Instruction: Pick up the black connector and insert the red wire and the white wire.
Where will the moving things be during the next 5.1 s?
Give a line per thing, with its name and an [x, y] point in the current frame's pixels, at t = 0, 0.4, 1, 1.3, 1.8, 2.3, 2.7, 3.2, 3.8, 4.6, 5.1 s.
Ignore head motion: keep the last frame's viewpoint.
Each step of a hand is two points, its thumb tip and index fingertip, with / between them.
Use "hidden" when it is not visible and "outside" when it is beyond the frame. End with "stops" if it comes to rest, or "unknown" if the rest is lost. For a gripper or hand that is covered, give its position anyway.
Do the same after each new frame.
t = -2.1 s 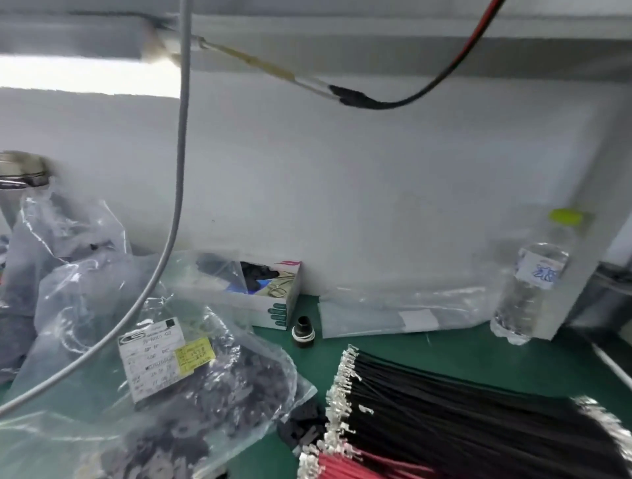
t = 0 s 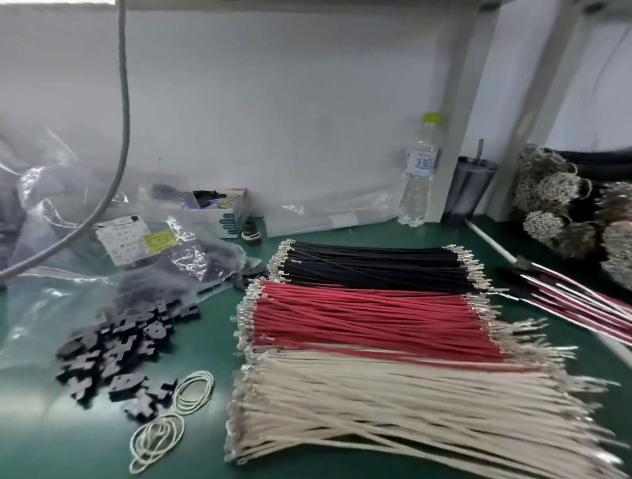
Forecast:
black connector: hidden hidden hidden hidden hidden [250, 280] [260, 307] [258, 309] [263, 318] [255, 281] [248, 275]
black wire: hidden hidden hidden hidden [434, 250] [451, 318] [456, 331] [438, 326] [429, 330] [428, 292] [417, 292]

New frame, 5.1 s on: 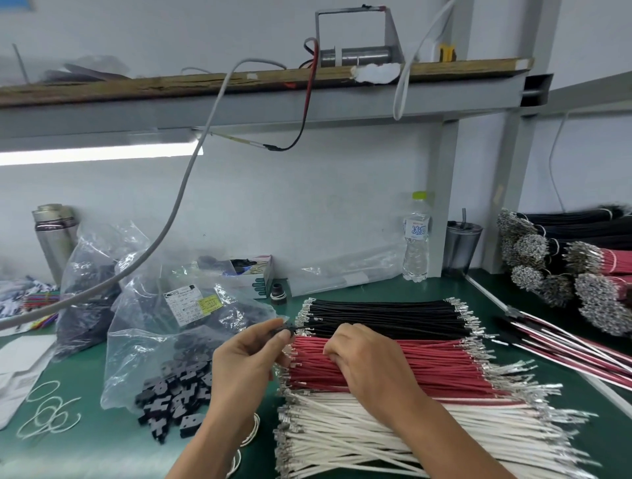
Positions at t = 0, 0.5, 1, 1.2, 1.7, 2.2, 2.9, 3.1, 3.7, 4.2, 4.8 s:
black connector: [286, 329] [295, 340] [290, 345] [290, 343] [298, 343] [302, 341] [301, 342] [301, 343] [299, 349] [297, 347] [292, 353]
red wire: hidden [435, 357] [427, 361] [453, 332] [444, 311] [449, 244] [434, 355] [438, 352] [450, 349] [442, 360] [440, 356]
left hand: [289, 334]/[286, 322] [291, 340]/[293, 331] [289, 343]/[298, 341] [288, 340]/[296, 338] [296, 343]/[300, 337] [298, 343]/[303, 335] [296, 343]/[305, 339] [296, 342]/[306, 339] [296, 347]/[307, 345] [293, 340]/[306, 341] [297, 344]/[306, 351]
right hand: [329, 347]/[319, 350] [333, 346]/[333, 347] [334, 347]/[322, 340] [360, 286]/[354, 273] [370, 207]/[359, 198] [438, 155]/[432, 141] [342, 341]/[335, 338] [338, 346]/[333, 341] [346, 347]/[335, 341] [337, 349]/[331, 343] [338, 352]/[328, 348]

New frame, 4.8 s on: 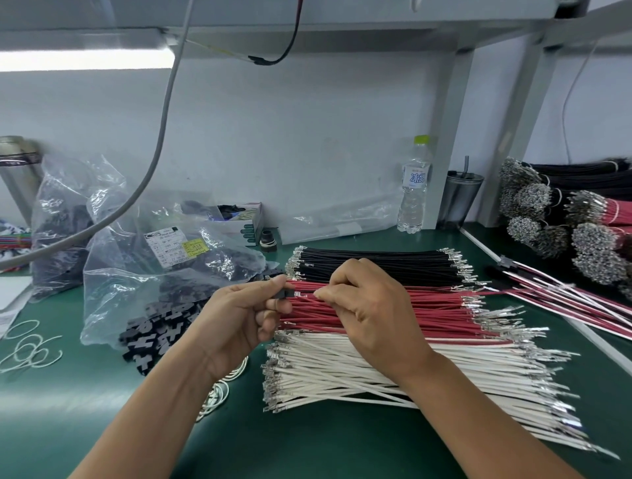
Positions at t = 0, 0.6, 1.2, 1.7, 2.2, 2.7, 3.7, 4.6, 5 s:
black connector: [280, 292] [294, 298] [295, 295] [288, 293] [286, 292] [290, 294] [294, 298] [294, 300] [259, 258]
black wire: hidden [417, 294] [428, 295] [411, 309] hidden hidden hidden hidden [393, 280]
red wire: [434, 296] [434, 309] [436, 298] [421, 305] [424, 300] [425, 301] [431, 305] [432, 308] [398, 284]
white wire: hidden hidden hidden [436, 355] [432, 337] [431, 333] [438, 311] [432, 321] [403, 289]
left hand: [286, 284]/[295, 291] [302, 309]/[302, 299] [304, 303]/[305, 293] [297, 301]/[297, 291] [295, 298]/[295, 287] [301, 303]/[300, 290] [305, 310]/[305, 295] [306, 311]/[308, 298] [266, 269]/[272, 257]
right hand: [329, 293]/[319, 288] [318, 301]/[318, 303] [323, 299]/[326, 295] [313, 337]/[316, 340] [327, 302]/[319, 298] [324, 299]/[320, 301] [328, 296]/[328, 299] [317, 297]/[323, 302] [329, 274]/[332, 261]

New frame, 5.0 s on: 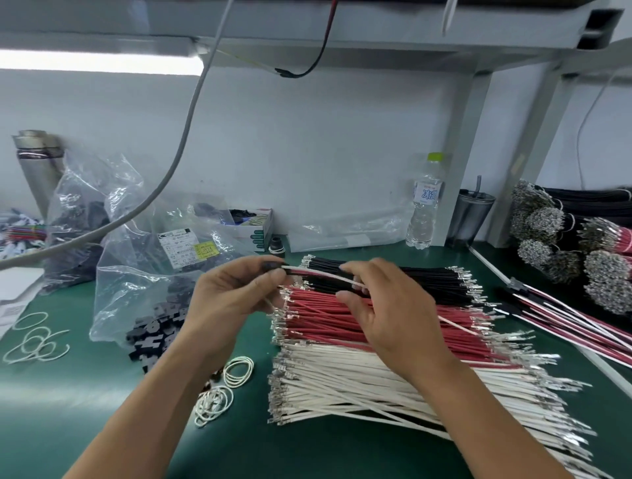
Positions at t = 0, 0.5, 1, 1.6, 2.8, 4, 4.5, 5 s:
black connector: hidden hidden hidden [259, 291] [293, 299] [291, 305] [299, 311] [297, 306]
black wire: hidden hidden hidden hidden [446, 322] [445, 326] [445, 327] [435, 331]
left hand: [279, 277]/[285, 265] [219, 295]/[214, 296] [208, 306]/[209, 309] [266, 301]/[271, 281] [300, 313]/[296, 288] [303, 319]/[302, 298] [309, 324]/[310, 303] [307, 315]/[305, 297]

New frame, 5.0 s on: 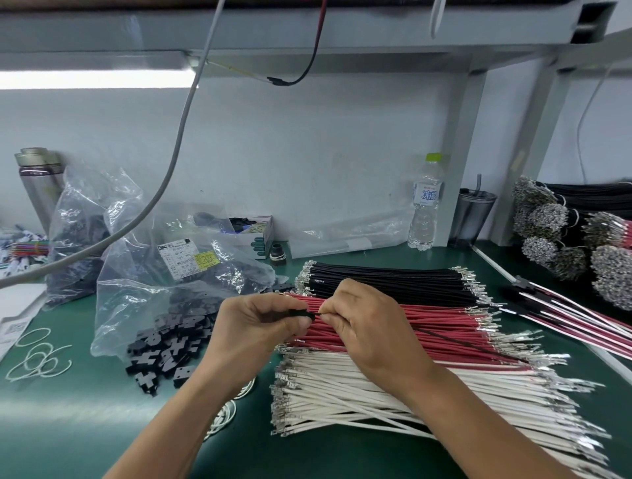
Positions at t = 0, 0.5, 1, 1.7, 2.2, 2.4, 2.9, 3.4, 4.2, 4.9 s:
black connector: [298, 314] [283, 290] [290, 291] [299, 296] [296, 297] [297, 297] [297, 308] [302, 314] [292, 300] [295, 301]
black wire: [439, 336] [423, 325] [428, 325] [436, 332] [436, 335] [436, 335] [441, 337] [445, 344] hidden hidden
red wire: hidden hidden [430, 322] [440, 324] [441, 324] [441, 323] [448, 299] [451, 292] [440, 333] [444, 330]
left hand: [308, 323]/[306, 304] [286, 289]/[284, 283] [290, 291]/[294, 291] [295, 292]/[307, 295] [293, 286]/[306, 294] [294, 285]/[306, 295] [297, 296]/[304, 306] [307, 306]/[310, 316] [292, 287]/[302, 299] [291, 288]/[305, 300]
right hand: [321, 311]/[324, 316] [320, 325]/[319, 320] [340, 298]/[329, 294] [338, 302]/[336, 298] [338, 301]/[334, 296] [338, 299]/[335, 295] [336, 311]/[334, 311] [333, 317]/[332, 321] [334, 306]/[327, 301] [336, 300]/[329, 296]

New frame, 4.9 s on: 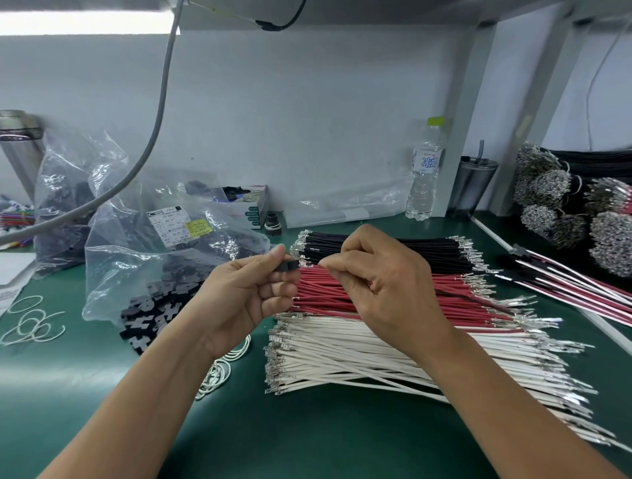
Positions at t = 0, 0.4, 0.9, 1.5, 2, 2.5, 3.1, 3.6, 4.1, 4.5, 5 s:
black connector: [288, 265] [285, 263] [288, 268] [295, 272] [293, 271] [295, 277] [296, 274] [296, 273] [300, 274] [305, 279] [299, 283]
black wire: hidden hidden hidden [441, 302] [442, 302] [441, 307] [442, 307] [443, 308] [443, 307] [444, 310] [429, 312]
red wire: [439, 291] [436, 287] [445, 283] [445, 291] [446, 291] [446, 296] [447, 295] [448, 296] [448, 297] [446, 298] [428, 300]
left hand: [284, 251]/[298, 263] [283, 250]/[298, 262] [285, 254]/[298, 264] [311, 278]/[314, 268] [307, 284]/[312, 272] [307, 291]/[312, 275] [308, 290]/[313, 271] [309, 288]/[315, 269] [307, 286]/[316, 269] [314, 287]/[322, 277] [312, 295]/[311, 275]
right hand: [330, 263]/[323, 260] [328, 264]/[320, 258] [336, 267]/[325, 262] [325, 272]/[325, 274] [330, 273]/[328, 275] [323, 279]/[324, 283] [328, 275]/[327, 279] [328, 277]/[326, 276] [328, 279]/[328, 280] [325, 279]/[327, 282] [310, 334]/[313, 334]

